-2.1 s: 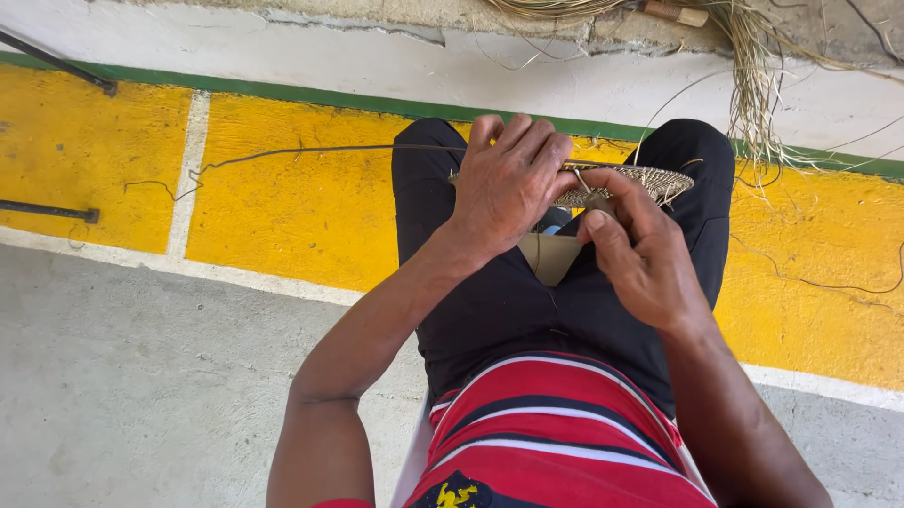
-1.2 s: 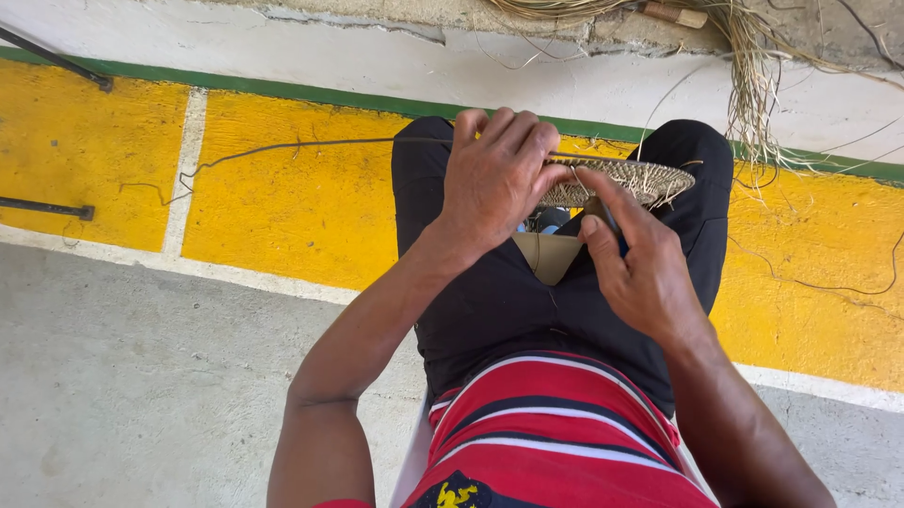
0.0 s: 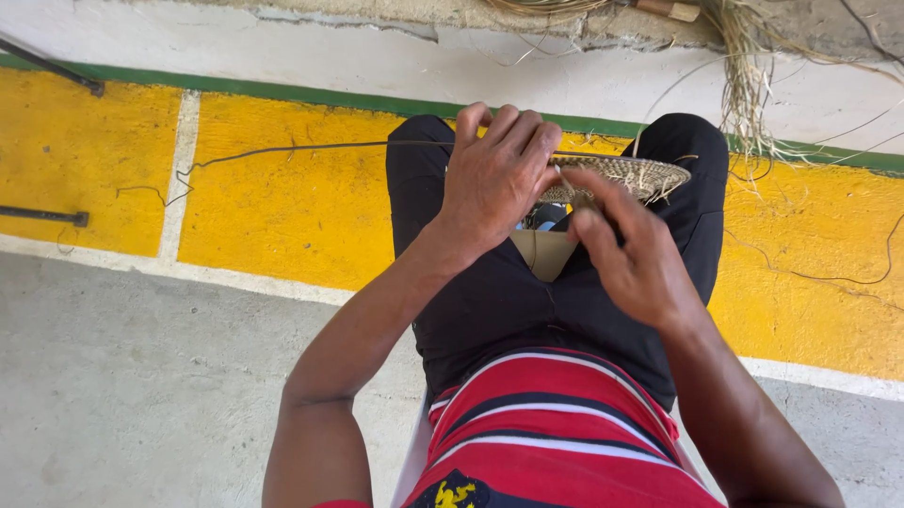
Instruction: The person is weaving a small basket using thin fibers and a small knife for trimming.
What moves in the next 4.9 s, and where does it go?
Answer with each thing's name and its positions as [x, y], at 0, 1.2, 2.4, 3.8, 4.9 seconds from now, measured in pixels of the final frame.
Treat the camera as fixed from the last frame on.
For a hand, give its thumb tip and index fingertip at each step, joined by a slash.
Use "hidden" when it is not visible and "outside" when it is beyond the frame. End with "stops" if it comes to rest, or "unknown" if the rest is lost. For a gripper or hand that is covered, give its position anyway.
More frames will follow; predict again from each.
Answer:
round woven basket base: [572, 179] [566, 165] [553, 167] [563, 165] [559, 165]
blue-handled awl knife: [585, 203] [590, 353] stops
thin pale fiber strand: [564, 179] [630, 59] [647, 119] [598, 105] [632, 70]
left hand: [561, 180]/[552, 132] [587, 130]/[598, 111] [581, 131]/[602, 116] [577, 140]/[614, 120] [564, 131]/[585, 117]
right hand: [579, 225]/[573, 187] [619, 81]/[617, 103] [613, 147]/[628, 148] [603, 115]/[590, 105] [657, 15]/[651, 54]

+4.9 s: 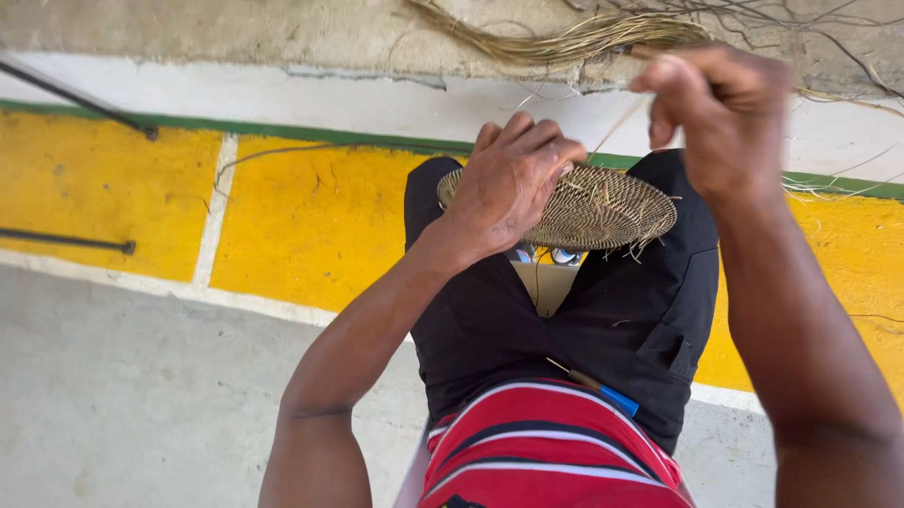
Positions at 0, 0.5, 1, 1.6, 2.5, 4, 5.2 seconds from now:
thin pale fiber strand: [619, 123] [615, 148] [611, 155] [602, 146] [590, 134] [601, 144] [576, 120]
left hand: [561, 176]/[579, 163] [557, 173]/[584, 156] [559, 171]/[586, 156] [565, 178]/[591, 162] [567, 170]/[570, 161] [564, 165]/[583, 140] [560, 168]/[579, 155]
right hand: [637, 77]/[636, 110] [601, 196]/[609, 180] [593, 182]/[602, 172] [618, 162]/[612, 149] [590, 92]/[620, 121] [593, 169]/[602, 158] [655, 13]/[652, 34]

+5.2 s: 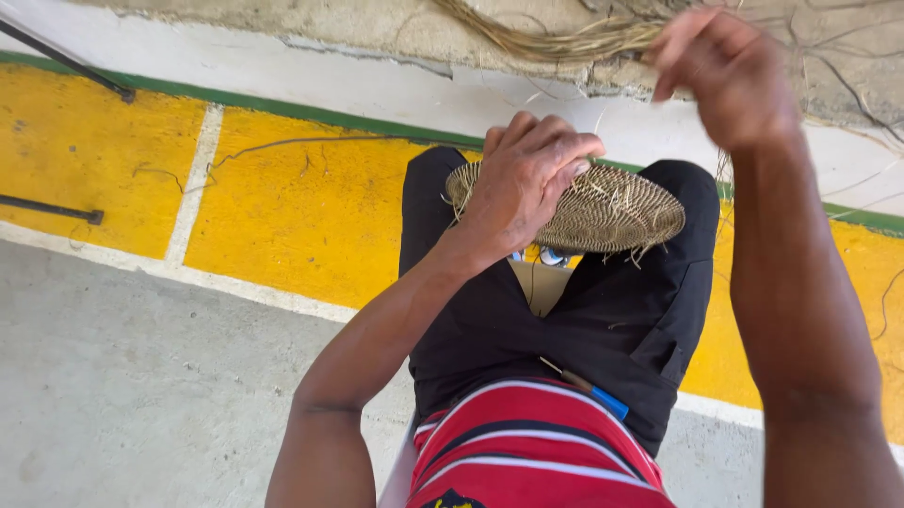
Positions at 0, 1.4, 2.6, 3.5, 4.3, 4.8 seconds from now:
thin pale fiber strand: [599, 124] [619, 146] [586, 153] [588, 137] [591, 154] hidden
left hand: [577, 171]/[598, 159] [574, 163]/[601, 140] [570, 174]/[601, 159] [572, 167]/[580, 159] [567, 163]/[590, 138] [570, 163]/[592, 134]
right hand: [687, 28]/[681, 49] [615, 175]/[624, 165] [604, 169]/[584, 154] [581, 94]/[615, 120] [601, 165]/[611, 147] [590, 161]/[601, 146]

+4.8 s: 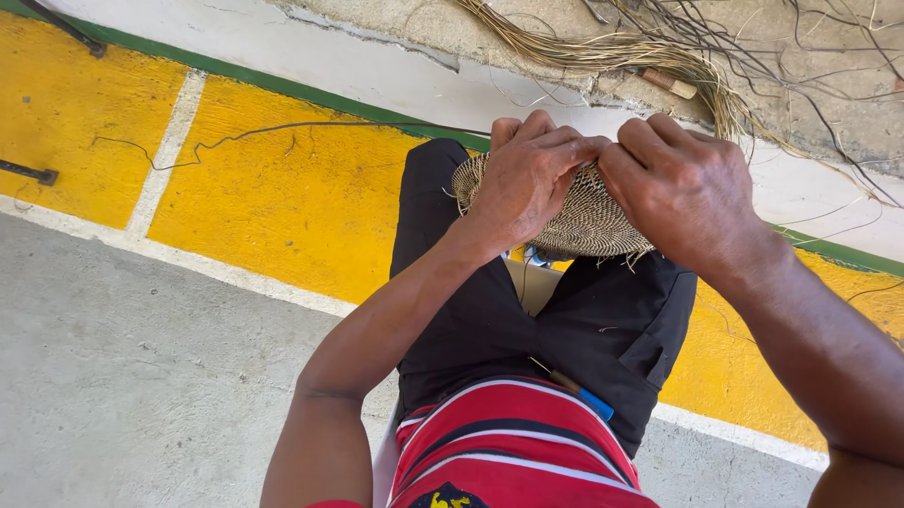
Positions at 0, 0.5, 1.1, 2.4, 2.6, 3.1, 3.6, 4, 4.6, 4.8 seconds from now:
thin pale fiber strand: hidden hidden [603, 137] [598, 167] [602, 166] [610, 162] [598, 135] [593, 158] [598, 170] hidden
left hand: [580, 168]/[606, 141] [579, 171]/[604, 147] [580, 189]/[610, 175] [570, 175]/[597, 153] [572, 175]/[603, 153] [569, 176]/[608, 160] [574, 172]/[606, 154] [582, 164]/[585, 159] [574, 166]/[596, 148] [573, 161]/[595, 143]
right hand: [602, 168]/[614, 154] [594, 180]/[610, 167] [619, 123]/[605, 115] [607, 187]/[618, 164] [609, 187]/[625, 167] [609, 170]/[610, 148] [608, 133]/[596, 130] [597, 142]/[609, 162] [611, 176]/[599, 159] [606, 167]/[611, 147]

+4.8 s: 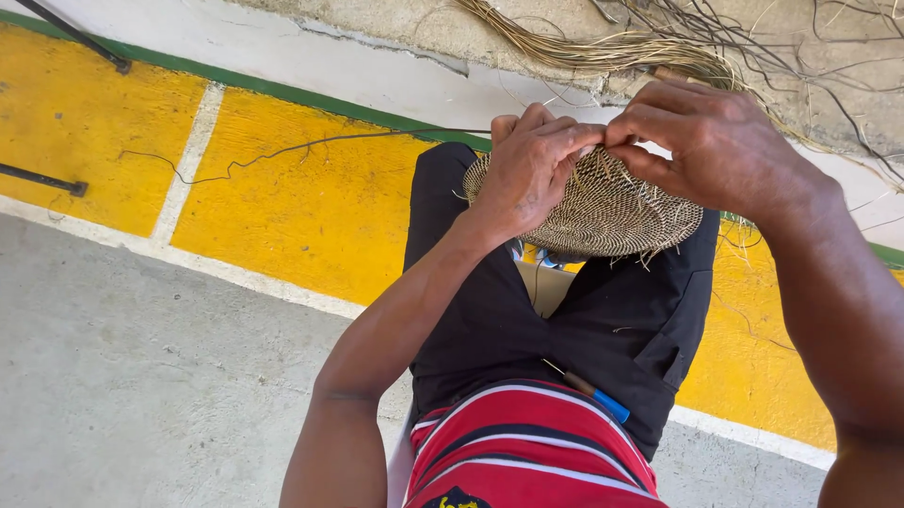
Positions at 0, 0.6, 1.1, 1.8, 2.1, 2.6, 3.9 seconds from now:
round woven basket base: [583, 202] [580, 203] [592, 208] [586, 232] [580, 259] [594, 261] [567, 250]
left hand: [582, 156]/[603, 137] [584, 157]/[612, 135] [580, 176]/[615, 162] [551, 216]/[549, 199] [573, 286]/[583, 270] [586, 263]/[592, 241] [577, 251]/[546, 221]
right hand: [615, 159]/[619, 139] [600, 159]/[622, 120] [615, 166]/[594, 151] [673, 262]/[661, 224] [664, 312]/[661, 293] [660, 291]/[671, 266] [653, 273]/[643, 252]

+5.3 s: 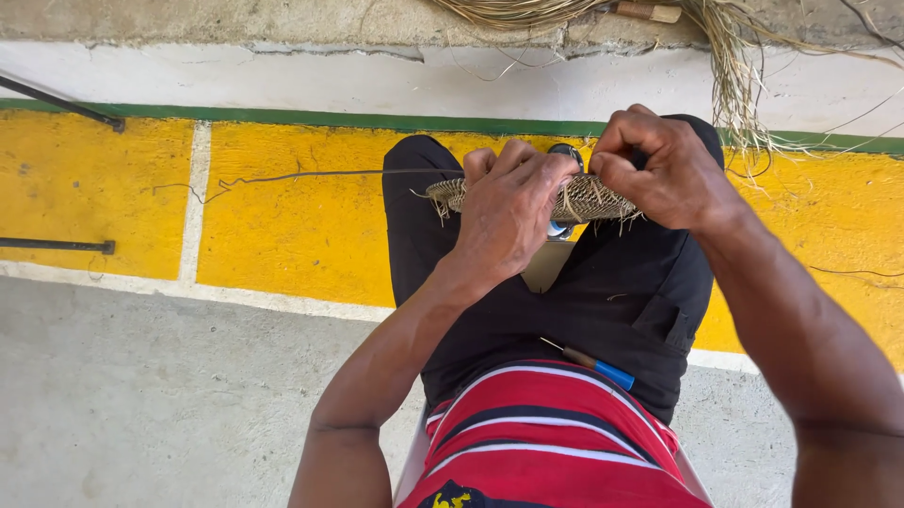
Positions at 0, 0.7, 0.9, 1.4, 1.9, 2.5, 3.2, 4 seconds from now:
round woven basket base: [544, 198] [550, 189] [546, 186] [544, 186] [550, 177] [542, 176] [544, 182] [539, 195]
blue-handled awl knife: [592, 364] [592, 364] [592, 364] [592, 364] [592, 364] [581, 345] [614, 187] [617, 234]
left hand: [561, 187]/[572, 167] [553, 163]/[582, 139] [562, 165]/[571, 132] [589, 155]/[607, 143] [571, 136]/[576, 127] [577, 132]/[576, 125] [584, 138]/[580, 135] [573, 175]/[575, 161]
right hand: [594, 169]/[601, 167] [599, 168]/[595, 148] [594, 162]/[591, 144] [591, 158]/[597, 139] [607, 246]/[608, 232] [583, 351]/[578, 330] [611, 196]/[611, 164] [649, 196]/[637, 180]

